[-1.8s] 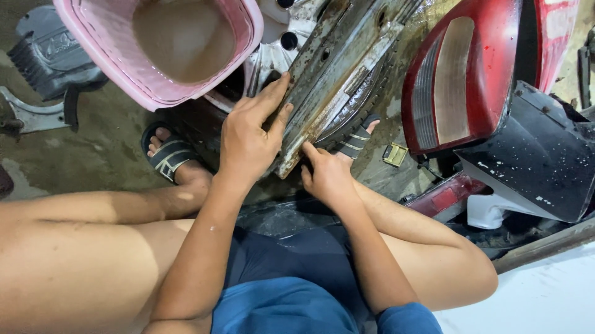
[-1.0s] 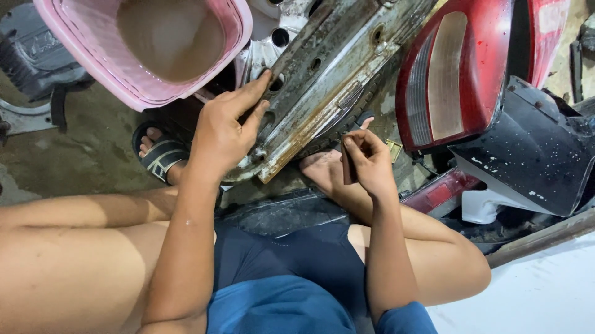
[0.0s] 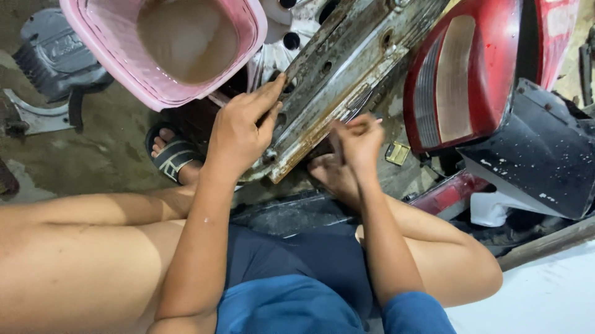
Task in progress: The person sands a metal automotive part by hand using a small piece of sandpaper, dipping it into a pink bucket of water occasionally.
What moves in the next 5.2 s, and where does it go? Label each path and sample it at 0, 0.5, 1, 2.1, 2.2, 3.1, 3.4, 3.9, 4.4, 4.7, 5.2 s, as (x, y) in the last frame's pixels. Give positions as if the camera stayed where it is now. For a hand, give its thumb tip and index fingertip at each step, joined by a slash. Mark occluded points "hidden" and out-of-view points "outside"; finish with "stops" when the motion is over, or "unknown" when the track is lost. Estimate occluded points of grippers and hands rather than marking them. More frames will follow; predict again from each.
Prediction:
long rusty metal cover: (344, 67) (354, 66) (356, 68) (355, 62) (355, 64) (361, 58) (363, 57) (361, 56) (354, 66) (341, 69) (334, 66)
small brown sandpaper piece: (337, 147) (322, 153) (322, 157) hidden hidden (333, 136) (335, 136) (345, 147) (355, 142) (348, 143) (350, 143)
left hand: (277, 105)/(286, 77) (285, 110)/(295, 82) (290, 114)/(301, 87) (293, 111)/(303, 85) (291, 114)/(302, 87) (286, 113)/(296, 84) (288, 113)/(297, 83) (273, 115)/(289, 82) (259, 108)/(280, 78) (253, 106)/(270, 78) (254, 100)/(253, 83)
right hand: (334, 123)/(349, 125) (317, 134)/(334, 138) (316, 134)/(335, 139) (341, 109)/(356, 113) (344, 113)/(356, 116) (325, 120)/(337, 125) (326, 121)/(337, 126) (341, 128)/(347, 131) (348, 137)/(353, 129) (345, 136)/(348, 129) (344, 133)/(347, 128)

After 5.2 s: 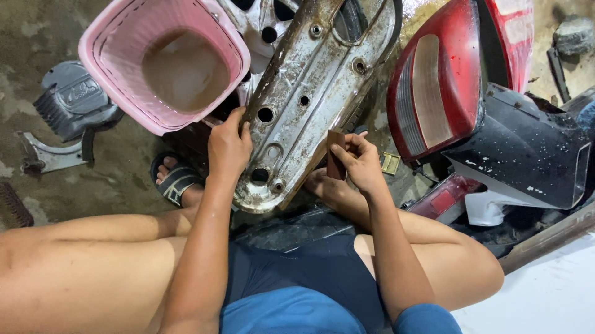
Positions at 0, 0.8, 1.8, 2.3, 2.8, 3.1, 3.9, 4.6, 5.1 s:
long rusty metal cover: (313, 88) (312, 88) (317, 87) (320, 85) (321, 86) (323, 84) (329, 76) (322, 78) (329, 81)
small brown sandpaper piece: (336, 155) (334, 155) (319, 157) (274, 134) (271, 140) (272, 142) (282, 136) hidden hidden
left hand: (245, 124)/(243, 109) (245, 117)/(238, 109) (253, 119)/(256, 118) (260, 125)/(259, 124) (263, 130)/(260, 119) (263, 133)/(259, 116) (308, 168)/(296, 135) (312, 130)/(289, 99) (311, 133)/(289, 101)
right hand: (329, 146)/(331, 141) (334, 143)/(334, 140) (318, 144)/(321, 141) (268, 146)/(276, 128) (352, 135)/(359, 137) (342, 137)/(342, 140) (337, 141)/(347, 129) (335, 134)/(347, 125) (336, 148)/(351, 133)

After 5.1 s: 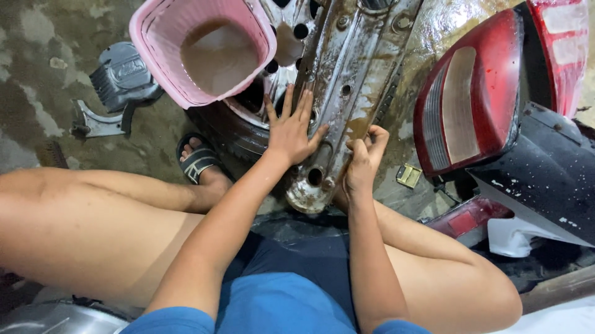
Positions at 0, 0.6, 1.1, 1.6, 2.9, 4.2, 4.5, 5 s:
small brown sandpaper piece: hidden hidden hidden hidden (309, 86) (312, 89) (319, 71) (316, 86)
left hand: (327, 126)/(311, 93) (325, 129)/(308, 95) (324, 133)/(307, 97) (335, 118)/(315, 79) (334, 132)/(314, 95) (342, 141)/(324, 99) (348, 118)/(329, 79) (344, 139)/(325, 98)
right hand: (350, 143)/(368, 131) (350, 140)/(361, 132) (377, 137)/(372, 127) (373, 130)/(370, 130) (371, 128)/(369, 132) (380, 124)/(371, 132) stops

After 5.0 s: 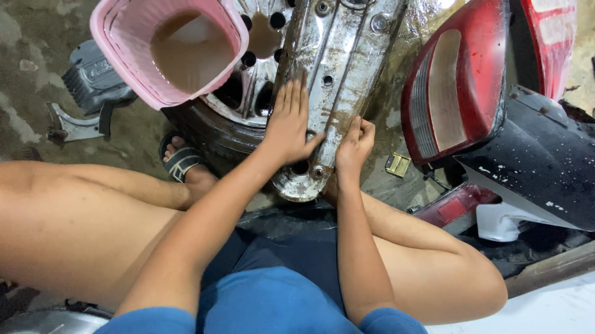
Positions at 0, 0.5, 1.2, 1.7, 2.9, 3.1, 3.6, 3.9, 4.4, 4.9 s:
small brown sandpaper piece: (295, 80) (290, 83) (307, 67) (307, 72) (304, 83) (294, 109) (280, 149) (275, 162) (276, 167) (282, 160)
left hand: (327, 134)/(305, 92) (326, 141)/(301, 96) (339, 113)/(321, 77) (335, 119)/(318, 82) (331, 134)/(312, 94) (322, 160)/(302, 121) (309, 196)/(290, 158) (308, 210)/(285, 171) (308, 212)/(286, 176) (310, 203)/(295, 166)
right hand: (362, 118)/(353, 126) (362, 118)/(353, 125) (365, 120)/(354, 128) (364, 120)/(353, 129) (358, 122)/(349, 129) (358, 120)/(349, 129) (359, 118)/(350, 128) (360, 118)/(352, 128) (362, 120)/(352, 130) (364, 112)/(362, 111)

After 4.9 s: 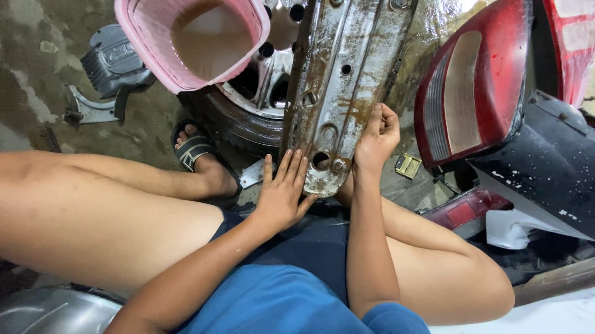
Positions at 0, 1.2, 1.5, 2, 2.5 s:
long rusty metal cover: (349, 60) (307, 47) (309, 51) (331, 39) (328, 38)
left hand: (319, 196)/(306, 158) (278, 170)/(283, 144) (279, 169)/(283, 144) (279, 161)/(286, 137) (285, 164)/(291, 140)
right hand: (380, 107)/(377, 106) (298, 107)/(333, 88) (302, 100)/(338, 81) (351, 92)/(347, 105) (362, 51)/(340, 52)

